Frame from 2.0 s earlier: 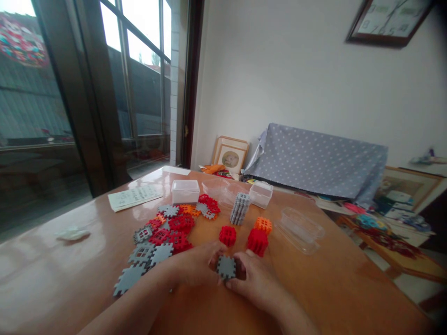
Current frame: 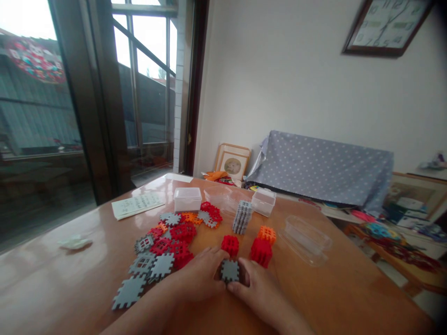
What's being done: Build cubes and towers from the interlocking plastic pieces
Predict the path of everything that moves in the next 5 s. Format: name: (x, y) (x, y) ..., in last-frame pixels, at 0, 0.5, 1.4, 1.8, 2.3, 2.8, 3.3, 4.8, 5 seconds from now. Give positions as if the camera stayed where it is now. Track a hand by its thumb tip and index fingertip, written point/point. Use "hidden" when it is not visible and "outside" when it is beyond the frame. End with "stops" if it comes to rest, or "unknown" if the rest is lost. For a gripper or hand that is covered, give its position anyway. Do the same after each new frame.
red interlocking square piece: hidden hidden hidden hidden hidden (195, 228) (219, 227) (231, 241) (231, 241)
left hand: (224, 286)/(230, 268) (209, 262)/(218, 258) (183, 275)/(190, 250) (188, 274)/(192, 256) (184, 235)/(186, 233) (190, 233)/(193, 226) (213, 235)/(220, 222) (223, 243)/(225, 228) (204, 226)/(207, 221)
right hand: (233, 287)/(237, 275) (240, 262)/(238, 271) (239, 266)/(238, 278) stops

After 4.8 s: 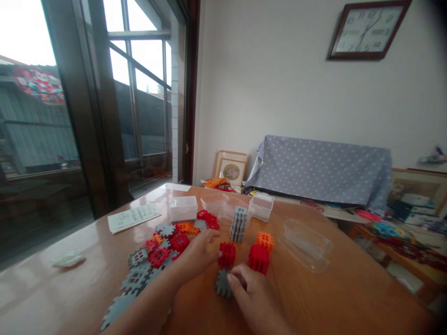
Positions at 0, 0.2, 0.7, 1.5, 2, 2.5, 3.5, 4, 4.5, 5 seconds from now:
red interlocking square piece: hidden hidden (179, 244) (190, 233) (231, 253) (237, 254) (225, 243) (227, 247) stops
left hand: (217, 252)/(220, 237) (198, 236)/(202, 230) (176, 242)/(177, 239) (192, 243)/(194, 224) (238, 266)/(231, 252) (231, 264)/(232, 249) (220, 253)/(221, 238) (222, 258)/(225, 244) (225, 259)/(226, 246) (197, 243)/(200, 240)
right hand: (232, 277)/(231, 285) (230, 278)/(229, 287) (226, 282)/(226, 290) (226, 284)/(225, 287) (231, 270)/(228, 274) (251, 255)/(242, 269) (252, 253)/(243, 260) (249, 254)/(242, 262) (249, 255)/(241, 261) (244, 261)/(237, 268)

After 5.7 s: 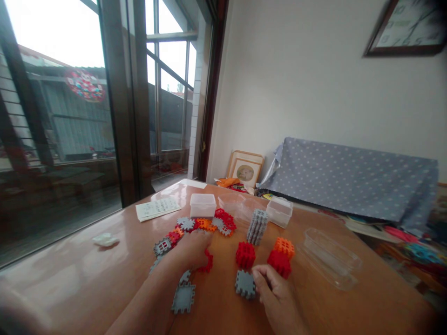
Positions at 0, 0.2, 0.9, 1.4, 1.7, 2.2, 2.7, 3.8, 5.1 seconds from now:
red interlocking square piece: (207, 259) (208, 258) (256, 254) (263, 255) (267, 257) (269, 256) (271, 259) (252, 245) (248, 248)
left hand: (202, 258)/(210, 250) (201, 256)/(209, 249) (250, 249)/(242, 246) (250, 248)/(245, 251) (252, 251)/(247, 250) (257, 259)/(253, 248) (254, 269)/(257, 247) (243, 255)/(244, 243) (236, 266)/(236, 265)
right hand: (256, 274)/(252, 282) (257, 274)/(252, 281) (258, 270)/(252, 278) (269, 263)/(262, 268) (268, 265)/(262, 256) (269, 265)/(266, 250) (274, 259)/(266, 259) (273, 259)/(265, 262) unknown

